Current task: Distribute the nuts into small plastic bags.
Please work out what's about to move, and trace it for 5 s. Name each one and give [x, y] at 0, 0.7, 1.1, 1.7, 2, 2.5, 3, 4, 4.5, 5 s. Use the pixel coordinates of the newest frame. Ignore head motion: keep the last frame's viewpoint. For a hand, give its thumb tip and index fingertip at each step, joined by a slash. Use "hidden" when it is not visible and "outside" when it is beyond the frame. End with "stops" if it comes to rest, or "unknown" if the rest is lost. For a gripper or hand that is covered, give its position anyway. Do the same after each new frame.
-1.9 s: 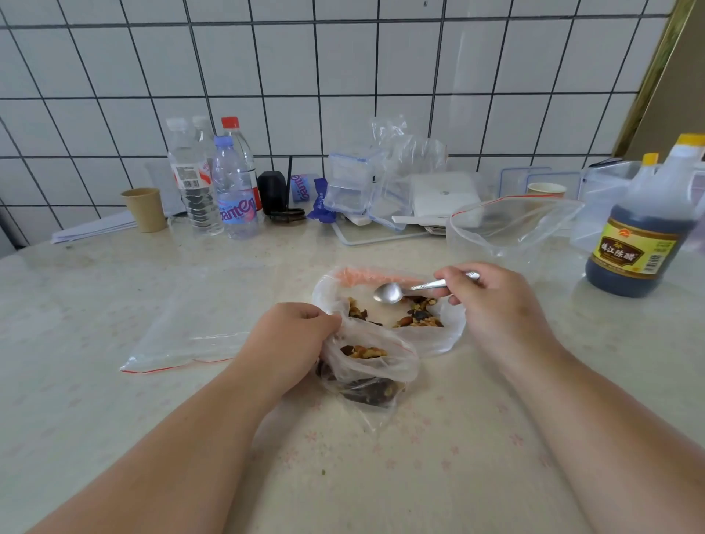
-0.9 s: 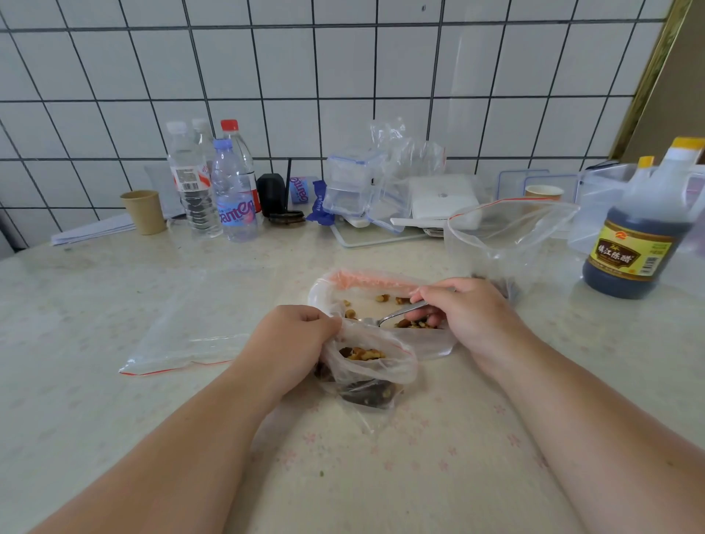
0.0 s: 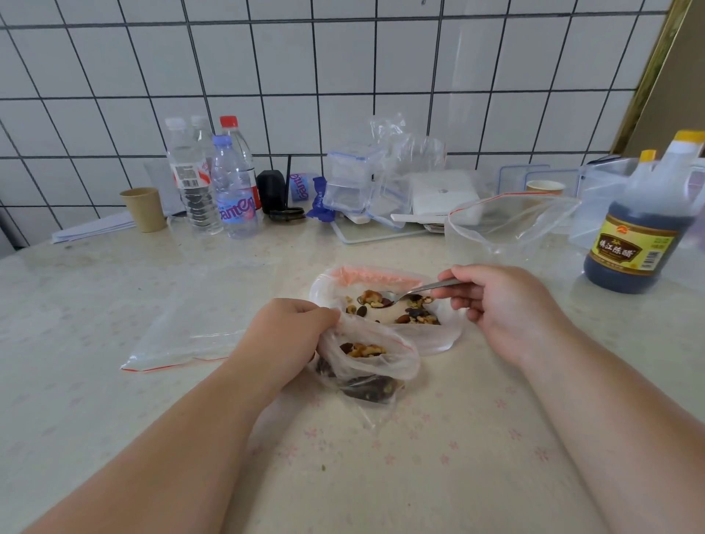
wide plastic bag of nuts with orange-striped rolled rim: [386, 306] [388, 304] [376, 291] [367, 289] [368, 287] [371, 288] [368, 288] [369, 291] [372, 287] [373, 285]
left hand: [333, 313]/[323, 337] [332, 290]/[314, 327] [305, 281]/[310, 293] [324, 296]/[332, 295] [325, 293]/[328, 282] [327, 292]/[328, 281] [325, 291]/[329, 276] [331, 296]/[325, 316] [329, 310]/[332, 314] [335, 311]/[343, 308]
right hand: [450, 272]/[436, 280] [455, 264]/[442, 273] [439, 270]/[425, 281] [446, 270]/[429, 276] [454, 265]/[439, 273] [449, 269]/[430, 274] [447, 276]/[430, 282] [446, 272]/[437, 280] [457, 252]/[437, 260] [447, 268]/[429, 278]

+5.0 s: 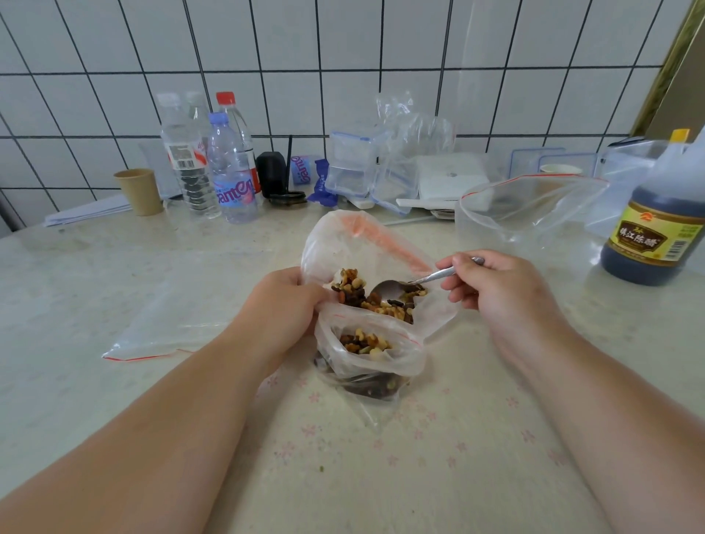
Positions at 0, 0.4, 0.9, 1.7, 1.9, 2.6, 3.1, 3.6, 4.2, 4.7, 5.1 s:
metal spoon: [423, 280] [420, 292] [428, 282] [426, 270] [433, 270] [422, 293] [424, 280] [405, 303] [432, 271] [422, 294] [424, 284]
left hand: [336, 300]/[345, 297] [336, 296]/[343, 289] [330, 294]/[340, 291] [335, 301]/[336, 295] [334, 302]/[345, 285] [339, 300]/[342, 293] [328, 303]/[338, 294] [333, 303]/[333, 296] [329, 302]/[337, 288] [320, 286]/[335, 278] [321, 287]/[333, 279]
right hand: [456, 257]/[438, 267] [445, 272]/[433, 279] [469, 261]/[453, 267] [469, 236]/[447, 247] [462, 252]/[447, 256] [450, 275]/[437, 279] [468, 259]/[456, 266] [433, 266]/[418, 283] [459, 254]/[445, 259] [451, 268]/[435, 278] [460, 268]/[448, 274]

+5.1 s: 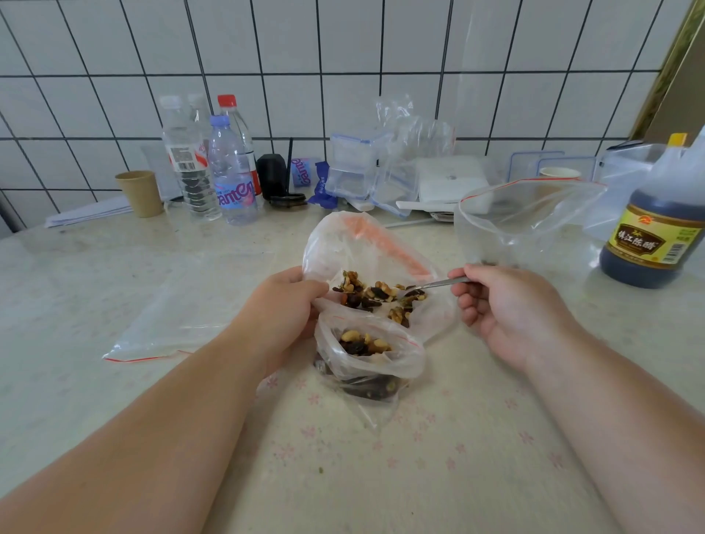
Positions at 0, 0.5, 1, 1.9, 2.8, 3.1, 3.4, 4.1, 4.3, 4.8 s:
metal spoon: [423, 286] [405, 304] [428, 266] [423, 286] [406, 295] [426, 264] [404, 287] [409, 302] stops
wide plastic bag of nuts with orange-striped rolled rim: [377, 275] [374, 276] [376, 276] [376, 272] [373, 274] [376, 274] [374, 276] [367, 263] stops
left hand: [321, 288]/[333, 281] [321, 291]/[332, 286] [321, 291]/[330, 282] [321, 290]/[333, 283] [321, 292]/[329, 284] [323, 291]/[330, 282] [323, 286]/[328, 278] [298, 272]/[301, 283] [306, 281]/[307, 306] [334, 299]/[338, 339]
right hand: [459, 270]/[447, 276] [442, 262]/[430, 279] [473, 238]/[451, 247] [459, 273]/[446, 276] [445, 266]/[422, 276] [463, 250]/[444, 248] [441, 283]/[427, 279] [434, 294]/[429, 283] [409, 307]/[419, 329] [410, 334]/[409, 353]

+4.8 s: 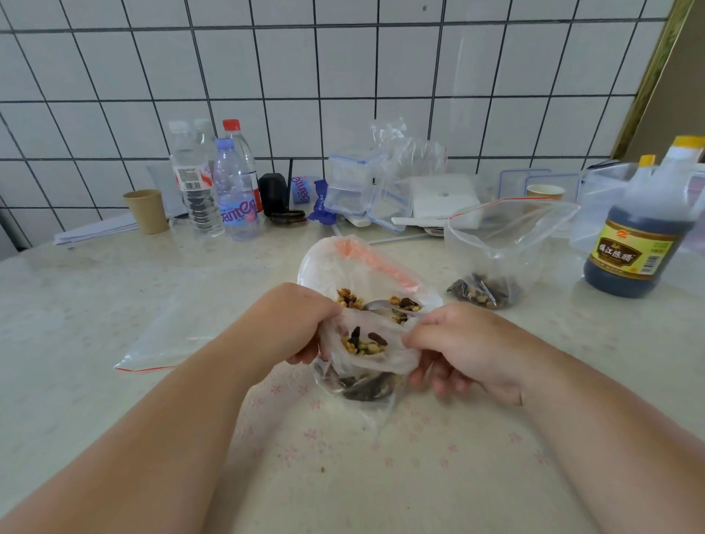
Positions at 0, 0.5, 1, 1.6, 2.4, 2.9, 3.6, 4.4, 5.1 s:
small clear zip bag with nuts: [368, 358] [382, 341] [379, 352] [390, 341] [395, 345] [385, 348] [388, 334] [387, 341] [397, 308]
left hand: [333, 309]/[338, 347] [352, 297]/[367, 316] [334, 320]/[341, 314] [368, 305]/[384, 316] [368, 302]/[368, 315] [349, 309]/[345, 311] [372, 312]/[350, 305] [338, 296]/[338, 290] [338, 214]/[341, 219]
right hand: [405, 342]/[404, 360] [409, 315]/[405, 307] [422, 333]/[411, 323] [409, 305]/[382, 310] [393, 313]/[381, 324] [414, 313]/[419, 311] [416, 318]/[429, 298] [442, 299]/[457, 298] [464, 236]/[457, 236]

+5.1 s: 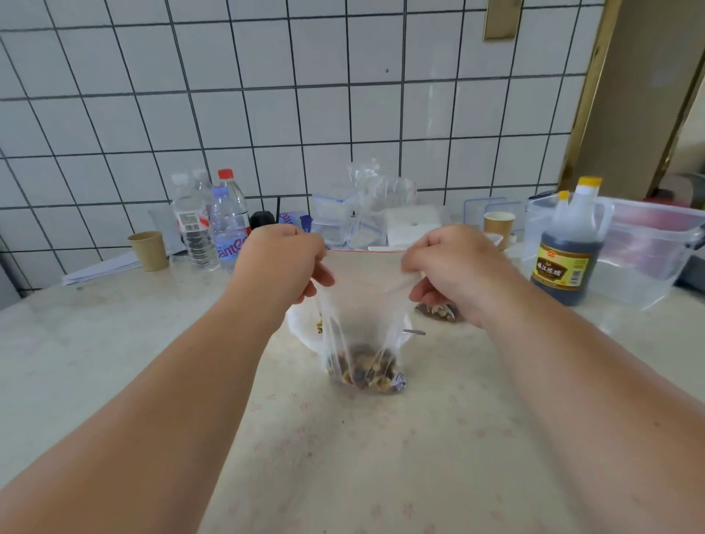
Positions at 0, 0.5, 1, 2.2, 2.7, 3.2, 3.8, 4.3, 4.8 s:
small clear zip bag with nuts: [365, 324] [449, 308] [473, 283] [455, 277] stops
empty clear zip bag with red line: [171, 344] [171, 344] [171, 344] [171, 344] [188, 351] [274, 303] [340, 295] [332, 298] [335, 303]
left hand: [315, 254]/[317, 258] [386, 238]/[394, 235] [425, 234]/[434, 230] [197, 360]/[217, 331] [214, 346]/[227, 337] [241, 317]/[262, 286] [299, 314]/[307, 304] [328, 306]/[334, 304] [316, 306]/[316, 309]
right hand: [409, 266]/[405, 266] [508, 236]/[493, 217] [527, 238]/[518, 224] [267, 342]/[260, 338] [238, 348]/[241, 350] [347, 293]/[333, 283] [398, 311]/[391, 301] [395, 309]/[390, 307] [384, 314]/[396, 326]

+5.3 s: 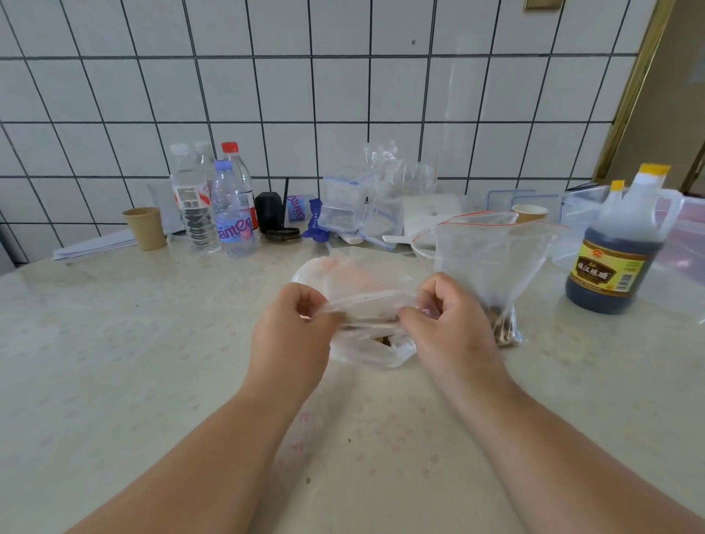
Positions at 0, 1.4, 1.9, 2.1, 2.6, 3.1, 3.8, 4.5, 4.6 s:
empty clear zip bag with red line: [369, 295] [371, 302] [367, 295] [353, 309] [376, 293] [374, 294] [375, 310] [366, 338] [370, 355]
left hand: [329, 309]/[325, 309] [328, 313]/[320, 311] [332, 308]/[335, 310] [310, 304]/[312, 302] [340, 314]/[327, 311] [332, 302]/[335, 292] [357, 327]/[336, 320] [321, 334]/[315, 350] [347, 336]/[335, 317]
right hand: [407, 315]/[424, 314] [396, 307]/[425, 328] [407, 305]/[417, 305] [404, 312]/[400, 315] [388, 322]/[418, 320] [419, 301]/[425, 299] [393, 321]/[402, 314] [387, 336]/[393, 309] [390, 336]/[390, 317]

